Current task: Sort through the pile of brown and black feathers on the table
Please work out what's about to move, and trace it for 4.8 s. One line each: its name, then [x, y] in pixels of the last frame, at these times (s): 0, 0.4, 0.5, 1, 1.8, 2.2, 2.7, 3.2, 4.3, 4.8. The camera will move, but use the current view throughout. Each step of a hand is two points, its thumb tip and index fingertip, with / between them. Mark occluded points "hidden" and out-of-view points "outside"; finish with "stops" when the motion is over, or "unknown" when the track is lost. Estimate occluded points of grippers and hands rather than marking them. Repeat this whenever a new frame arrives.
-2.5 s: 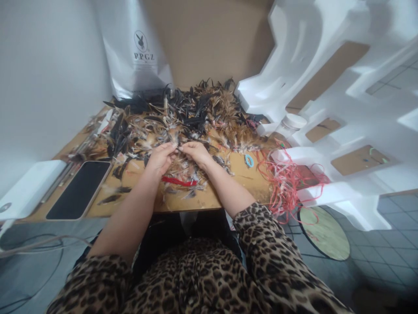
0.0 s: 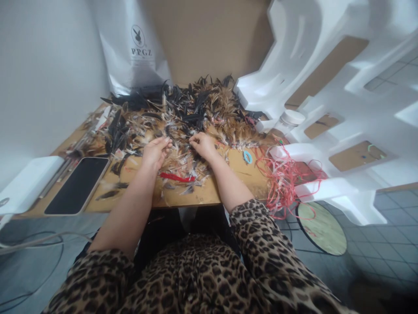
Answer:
small bunch of brown feathers: [167, 132] [168, 132] [168, 132] [168, 131] [175, 134] stops
left hand: [170, 139]/[168, 139] [172, 139]/[169, 141] [172, 140]/[169, 141] [171, 140]/[168, 139] [177, 143]/[175, 142] [179, 145]/[177, 144] [174, 143]/[172, 143] [177, 141]/[174, 141] [181, 146]/[180, 145] [180, 145]/[179, 145]
right hand: [192, 142]/[190, 142] [191, 147]/[186, 145] [191, 148]/[186, 146] [186, 138]/[187, 142] [183, 139]/[184, 139] [179, 142]/[180, 141] [184, 137]/[184, 139] [179, 141]/[178, 142] [179, 139]/[181, 140] [179, 137]/[181, 142]

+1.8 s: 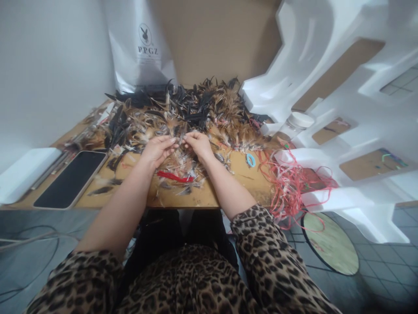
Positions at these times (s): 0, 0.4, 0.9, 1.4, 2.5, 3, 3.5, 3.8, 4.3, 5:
left hand: [176, 141]/[175, 140] [179, 143]/[177, 142] [174, 141]/[172, 140] [176, 139]/[174, 139] [180, 144]/[180, 143] [180, 143]/[179, 143] [181, 143]/[181, 143] [169, 134]/[169, 135] [168, 134]/[168, 135] [178, 141]/[176, 142]
right hand: [183, 137]/[184, 138] [180, 140]/[180, 139] [185, 135]/[184, 137] [179, 138]/[178, 140] [179, 136]/[181, 137] [179, 134]/[181, 139] [178, 135]/[182, 142] [179, 144]/[178, 143] [181, 146]/[178, 146] [189, 135]/[185, 133]

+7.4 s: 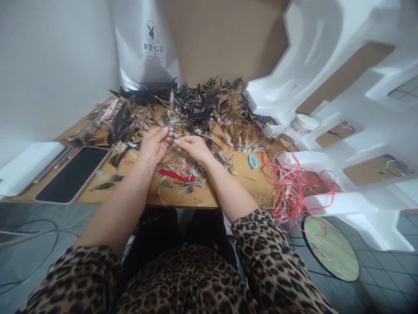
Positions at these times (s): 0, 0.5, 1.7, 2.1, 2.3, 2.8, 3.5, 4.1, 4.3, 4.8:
small bunch of brown feathers: [169, 122] [174, 125] [179, 129] [179, 129] [179, 129] [179, 130] [177, 130] [175, 129] [175, 129] [179, 129]
left hand: [171, 129]/[167, 131] [177, 134]/[173, 135] [182, 139]/[177, 139] [181, 138]/[178, 139] [180, 138]/[180, 138] [183, 142]/[183, 141] [180, 139]/[179, 139] [178, 136]/[175, 138] [179, 136]/[176, 138] [184, 141]/[179, 141]
right hand: [175, 138]/[178, 146] [181, 134]/[183, 137] [181, 135]/[184, 139] [183, 134]/[189, 138] [184, 131]/[191, 138] [182, 134]/[187, 139] [190, 128]/[190, 131] [180, 147]/[180, 152] [179, 151]/[184, 159] [182, 136]/[183, 138]

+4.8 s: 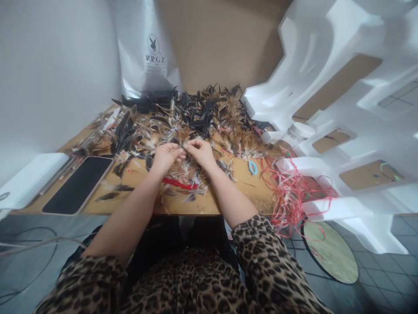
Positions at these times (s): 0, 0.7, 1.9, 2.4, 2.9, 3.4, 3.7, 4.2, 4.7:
small bunch of brown feathers: [181, 139] [182, 140] [184, 140] [178, 138] [177, 136] [177, 137] [173, 134] stops
left hand: [186, 150]/[181, 149] [187, 152]/[183, 150] [187, 153]/[185, 153] [177, 143]/[174, 146] [176, 144]/[174, 144] [180, 146]/[178, 148] [172, 141]/[170, 142] [169, 140]/[166, 141] [169, 140]/[166, 141]
right hand: [184, 146]/[185, 147] [186, 147]/[186, 149] [185, 147]/[188, 150] [200, 139]/[200, 141] [186, 148]/[184, 148] [177, 151]/[176, 159] [189, 145]/[186, 144] [181, 145]/[184, 142] [187, 140]/[189, 139]

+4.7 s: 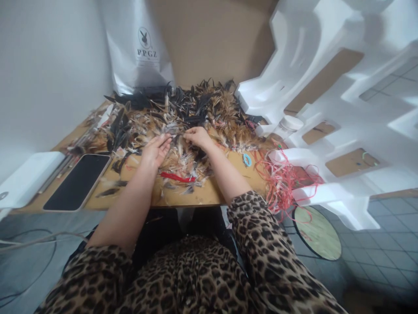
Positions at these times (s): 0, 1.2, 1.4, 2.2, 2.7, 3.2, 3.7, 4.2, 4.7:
small bunch of brown feathers: [168, 128] [172, 131] [174, 133] [176, 134] [177, 134] [176, 135] [170, 131] [173, 132] [176, 134]
left hand: [165, 136]/[163, 137] [167, 138]/[166, 138] [173, 142]/[172, 142] [175, 143]/[175, 141] [177, 144]/[178, 142] [180, 145]/[180, 145] [169, 137]/[169, 139] [172, 139]/[172, 140] [179, 144]/[180, 145]
right hand: [184, 136]/[185, 135] [181, 140]/[181, 144] [185, 134]/[185, 138] [184, 132]/[182, 138] [180, 138]/[182, 140] [179, 139]/[181, 141] [185, 152]/[185, 152] [185, 140]/[188, 143] [181, 139]/[185, 142]

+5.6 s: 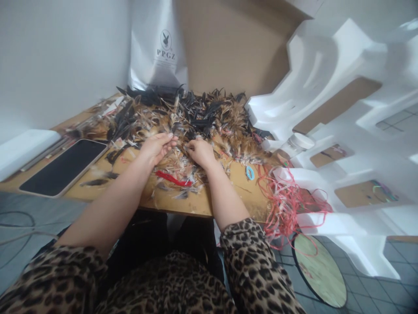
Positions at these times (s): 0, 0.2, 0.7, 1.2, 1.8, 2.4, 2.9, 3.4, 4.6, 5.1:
left hand: [174, 136]/[174, 137] [175, 136]/[174, 137] [176, 138]/[175, 138] [179, 142]/[181, 141] [181, 142]/[181, 143] [177, 138]/[177, 140] [169, 132]/[168, 134] [171, 134]/[171, 134] [165, 131]/[164, 132] [165, 131]/[164, 132]

